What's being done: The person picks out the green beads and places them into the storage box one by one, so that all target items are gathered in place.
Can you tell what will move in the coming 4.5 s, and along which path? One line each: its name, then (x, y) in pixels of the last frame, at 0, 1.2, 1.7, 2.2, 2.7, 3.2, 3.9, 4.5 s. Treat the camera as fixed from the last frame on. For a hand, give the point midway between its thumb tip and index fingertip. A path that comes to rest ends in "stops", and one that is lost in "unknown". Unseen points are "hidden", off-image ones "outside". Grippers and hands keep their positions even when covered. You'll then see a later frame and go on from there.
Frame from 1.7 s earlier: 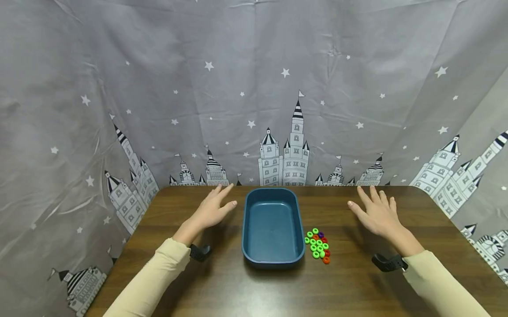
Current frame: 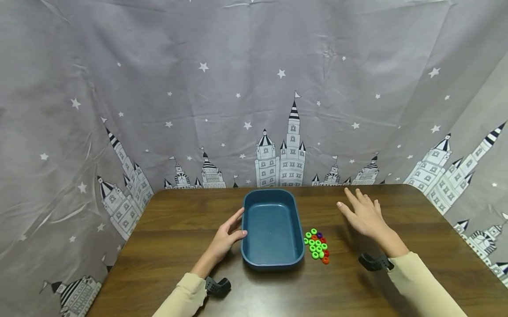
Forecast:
green ring bead: (314, 232) (314, 232) (313, 231) (314, 230) (314, 231) (316, 227) (309, 212) (279, 217)
right hand: (332, 195) (304, 224) (304, 228) (304, 229) (304, 230) (305, 227) (298, 212) (269, 217)

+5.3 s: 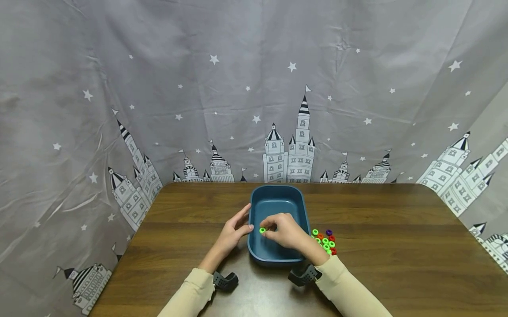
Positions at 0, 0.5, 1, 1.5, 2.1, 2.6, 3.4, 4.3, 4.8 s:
green ring bead: (263, 230) (263, 238) (266, 242) stops
right hand: (252, 230) (253, 238) (256, 243) (257, 245) (256, 245) (256, 245) (285, 215) (321, 238) (323, 243)

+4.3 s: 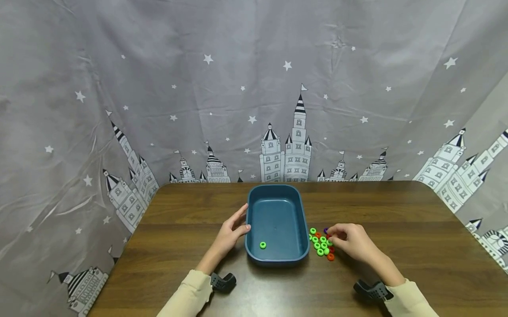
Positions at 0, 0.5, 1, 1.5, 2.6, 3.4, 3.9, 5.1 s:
green ring bead: (329, 242) (329, 242) (329, 242) (329, 244) (329, 240) (308, 213) (278, 218) (261, 230)
right hand: (319, 237) (321, 242) (319, 243) (318, 245) (318, 241) (299, 215) (267, 219) (250, 231)

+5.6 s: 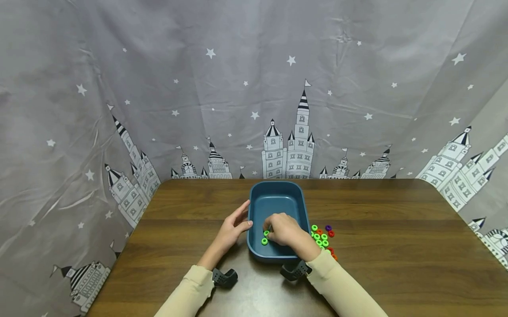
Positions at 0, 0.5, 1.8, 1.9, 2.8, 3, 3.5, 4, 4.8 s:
right hand: (257, 234) (255, 234) (261, 217) (268, 213) (314, 224) (316, 231) (315, 235) stops

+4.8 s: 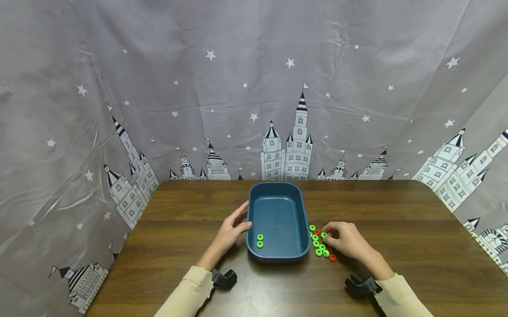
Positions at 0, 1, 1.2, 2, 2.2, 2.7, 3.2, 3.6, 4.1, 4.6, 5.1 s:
green ring bead: (324, 234) (317, 216) (309, 213) (271, 221) (267, 224) (265, 230) (266, 236) stops
right hand: (314, 236) (307, 216) (299, 214) (260, 221) (257, 224) (255, 230) (256, 238) stops

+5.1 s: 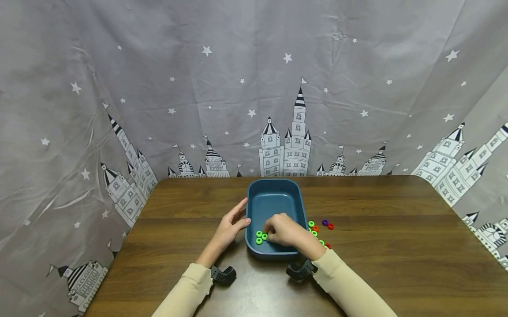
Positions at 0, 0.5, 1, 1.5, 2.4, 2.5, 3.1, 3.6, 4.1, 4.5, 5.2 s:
right hand: (257, 236) (256, 236) (257, 225) (285, 204) (305, 220) (305, 221) (304, 222) stops

